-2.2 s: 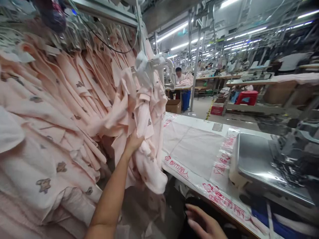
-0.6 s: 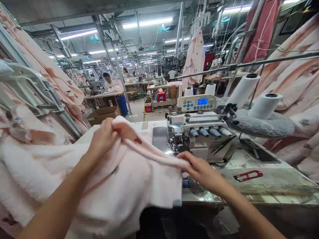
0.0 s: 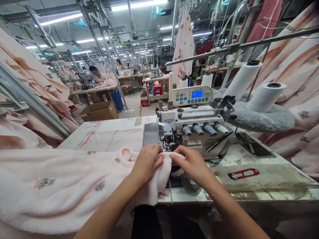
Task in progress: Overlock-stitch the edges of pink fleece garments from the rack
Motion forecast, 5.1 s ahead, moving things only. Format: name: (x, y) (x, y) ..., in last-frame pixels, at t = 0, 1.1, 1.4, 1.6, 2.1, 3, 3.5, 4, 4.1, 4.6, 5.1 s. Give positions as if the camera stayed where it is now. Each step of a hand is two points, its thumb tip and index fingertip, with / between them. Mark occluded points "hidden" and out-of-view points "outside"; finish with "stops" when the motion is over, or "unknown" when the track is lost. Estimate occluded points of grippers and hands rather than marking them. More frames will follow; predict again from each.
pink fleece garment with bear print: (75, 186) (85, 177) (82, 179) (85, 177) (90, 175) (84, 186) (79, 188) (84, 175) (87, 175) (87, 172) (43, 196)
left hand: (161, 156)/(162, 156) (160, 149)/(161, 151) (159, 148)/(159, 151) (159, 149)/(158, 151) (160, 149)/(158, 151) (165, 185)/(169, 182) (168, 188)/(173, 184) (156, 142)/(155, 143) (156, 141)/(155, 141) (154, 127)/(152, 124) (132, 153)/(130, 146)
right hand: (173, 154)/(174, 159) (176, 150)/(174, 152) (179, 162)/(179, 157) (168, 166)/(169, 178) (174, 167)/(172, 165) (173, 184)/(172, 186) (182, 181)/(175, 173) (180, 173)/(175, 173) (180, 169)/(175, 168) (176, 157)/(174, 155) (164, 175)/(161, 174)

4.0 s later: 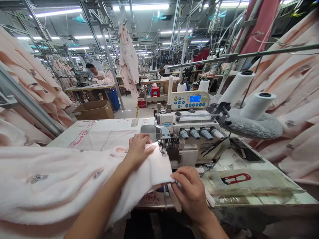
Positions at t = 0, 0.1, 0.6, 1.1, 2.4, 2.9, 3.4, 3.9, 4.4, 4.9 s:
pink fleece garment with bear print: (75, 179) (79, 179) (78, 175) (25, 203) hidden hidden hidden hidden hidden hidden
pink fleece garment with bear print: hidden hidden hidden hidden hidden outside outside outside (56, 177) (72, 174)
left hand: (153, 145)/(151, 146) (153, 144)/(151, 144) (151, 129)/(150, 126) (128, 156)/(126, 148) unknown
right hand: (177, 178)/(172, 177) (176, 173)/(171, 172) (173, 161)/(170, 159) (160, 179)/(157, 178) unknown

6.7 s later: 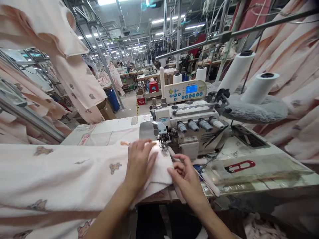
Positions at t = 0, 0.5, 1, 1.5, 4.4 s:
pink fleece garment with bear print: (75, 179) (73, 189) (74, 186) (77, 182) (15, 128)
left hand: (155, 155)/(157, 149) (164, 184)/(170, 179) (157, 155)/(159, 150) (152, 136)/(151, 136) outside
right hand: (169, 168)/(174, 159) (172, 183)/(177, 169) (179, 180)/(173, 178) (172, 160)/(169, 158) outside/(157, 231)

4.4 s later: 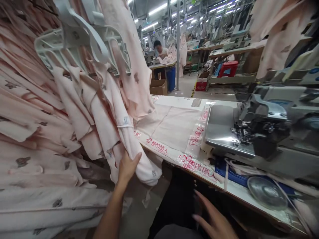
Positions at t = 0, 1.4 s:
pink fleece garment with bear print: (110, 126) (153, 128)
right hand: (195, 215)/(194, 194) (259, 157)/(256, 156)

